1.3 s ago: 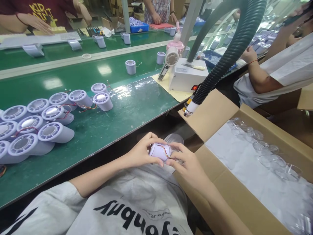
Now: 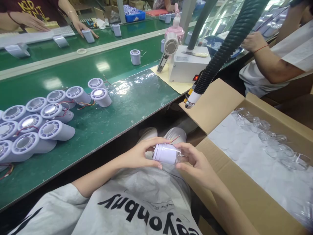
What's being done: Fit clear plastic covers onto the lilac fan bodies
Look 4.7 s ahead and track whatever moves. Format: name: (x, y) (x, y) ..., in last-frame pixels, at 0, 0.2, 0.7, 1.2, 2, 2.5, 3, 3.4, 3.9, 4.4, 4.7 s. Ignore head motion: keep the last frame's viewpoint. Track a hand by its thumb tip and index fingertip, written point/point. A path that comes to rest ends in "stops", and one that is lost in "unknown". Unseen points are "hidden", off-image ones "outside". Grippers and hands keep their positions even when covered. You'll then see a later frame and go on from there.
lilac fan body: (165, 154) (165, 155) (166, 155) (170, 145) (177, 127) (169, 129) (214, 185) (221, 186) (203, 179) (206, 189) (205, 187)
clear plastic cover: (175, 155) (175, 155) (175, 157) (176, 150) (185, 131) (241, 184) outside hidden hidden hidden hidden
left hand: (164, 170)/(172, 142) (164, 171)/(172, 142) (164, 171)/(172, 143) (166, 158)/(171, 128) (175, 135)/(177, 116) (169, 130)/(170, 119) (208, 194)/(221, 161) (213, 198)/(217, 168) (192, 200)/(214, 166) (195, 203)/(216, 175) (195, 200)/(213, 171)
right hand: (175, 162)/(173, 147) (176, 161)/(174, 147) (180, 151)/(174, 148) (182, 141)/(175, 142) (193, 122)/(185, 128) (275, 191)/(240, 178) outside (201, 189)/(237, 169) (192, 189)/(208, 165) (202, 200)/(208, 174) (201, 198)/(208, 173)

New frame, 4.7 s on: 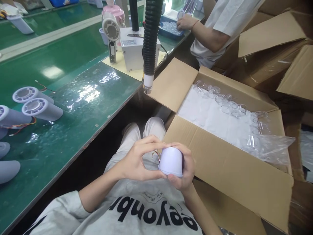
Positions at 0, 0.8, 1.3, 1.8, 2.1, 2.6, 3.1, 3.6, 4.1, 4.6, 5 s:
lilac fan body: (171, 162) (151, 139) (132, 138) (127, 138) (131, 140) (129, 141) (137, 122) (120, 142) (110, 192) (123, 180) (140, 167)
clear plastic cover: hidden hidden (251, 109) (206, 120) (151, 134) (145, 136) (145, 120) (129, 138) (123, 183) (133, 174) (148, 165)
left hand: (167, 177)/(175, 146) (139, 136)/(144, 133) (127, 135)/(132, 135) (129, 125)/(137, 131) (141, 135)/(142, 136) (139, 142)/(142, 140) (148, 139)/(145, 122) (136, 152)/(129, 130) (132, 197)/(127, 155) (137, 193)/(136, 150) (149, 181)/(148, 145)
right hand: (168, 173)/(172, 149) (217, 116)/(214, 117) (247, 101)/(249, 102) unknown

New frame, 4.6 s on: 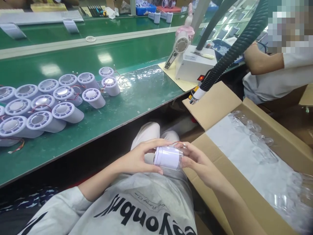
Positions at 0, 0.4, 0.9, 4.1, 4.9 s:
lilac fan body: (167, 158) (178, 157) (181, 158) (119, 45) (119, 45)
lilac fan body: hidden hidden hidden (152, 104) (171, 138)
clear plastic cover: (175, 159) (184, 159) (186, 159) (119, 47) (119, 47)
left hand: (165, 176)/(174, 143) (176, 173)/(184, 143) (177, 174)/(185, 143) (148, 101)/(150, 101) (173, 152)/(177, 131)
right hand: (180, 156)/(173, 149) (190, 145)/(178, 150) (185, 145)/(179, 161) unknown

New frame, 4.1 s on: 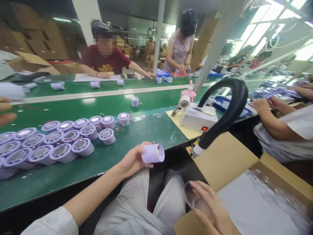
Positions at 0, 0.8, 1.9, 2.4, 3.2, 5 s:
lilac fan body: (153, 153) (168, 196) (171, 203) (172, 206) (171, 202) (148, 106)
lilac fan body: (126, 118) (126, 118) (126, 118) (126, 118) (126, 118) (148, 126)
clear plastic cover: hidden (178, 201) (179, 206) (178, 209) (175, 205) (148, 107)
left hand: (150, 150)/(152, 148) (169, 220)/(176, 189) (166, 225)/(178, 186) (165, 225)/(179, 191) (168, 213)/(175, 185) (149, 120)/(151, 127)

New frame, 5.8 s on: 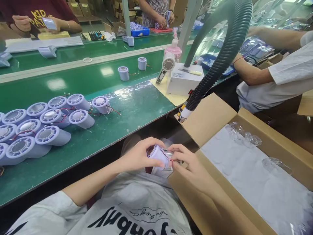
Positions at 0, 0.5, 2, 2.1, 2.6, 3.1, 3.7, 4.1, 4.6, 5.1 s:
lilac fan body: (157, 157) (157, 158) (162, 166) (162, 167) (162, 167) (163, 166) (164, 168) (141, 102) (103, 69) (139, 70)
lilac fan body: (101, 104) (101, 104) (101, 104) (101, 104) (101, 104) (101, 104) (101, 104) (101, 104) (101, 104) (134, 118)
clear plastic cover: (167, 162) (168, 159) (170, 168) (170, 168) (168, 169) (168, 168) (167, 170) (143, 103) (104, 71) (139, 72)
left hand: (165, 167)/(166, 150) (163, 174)/(163, 152) (161, 183)/(170, 153) (161, 183)/(170, 153) (159, 185)/(170, 154) (161, 181)/(168, 156) (160, 181)/(169, 150) (141, 105)/(138, 97) (110, 66)/(109, 63) (132, 107)/(137, 114)
right hand: (169, 161)/(171, 168) (174, 158)/(174, 167) (172, 176)/(170, 158) (173, 175)/(170, 158) (174, 162)/(169, 163) (175, 155)/(165, 170) (172, 179)/(169, 154) (221, 135)/(213, 134) unknown

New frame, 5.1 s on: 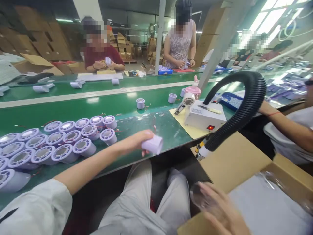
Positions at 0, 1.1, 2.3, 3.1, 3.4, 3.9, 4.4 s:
lilac fan body: (153, 144) (172, 195) (192, 166) (184, 198) (184, 202) stops
clear plastic cover: (203, 198) (182, 202) (201, 173) (193, 204) (191, 207) (190, 210) (189, 206)
left hand: (155, 136)/(156, 141) (172, 215)/(179, 187) (194, 170)/(194, 159) (176, 217)/(191, 185) (175, 219)/(192, 188) (174, 222)/(191, 192) (182, 219)/(189, 189)
right hand: (207, 208)/(201, 186) (185, 192)/(188, 210) (196, 177)/(201, 169) (194, 211)/(193, 193) (197, 206)/(193, 195) (197, 191)/(185, 204) (198, 223)/(189, 189)

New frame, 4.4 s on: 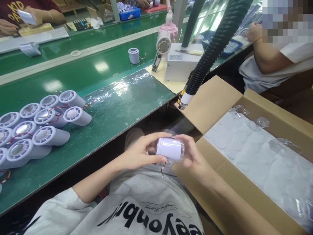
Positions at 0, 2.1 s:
lilac fan body: (169, 149) (95, 58)
lilac fan body: (77, 116) (128, 131)
clear plastic cover: (174, 150) (97, 62)
left hand: (169, 161)/(173, 137) (128, 118)/(137, 128)
right hand: (182, 159)/(174, 138) (181, 142)/(173, 131)

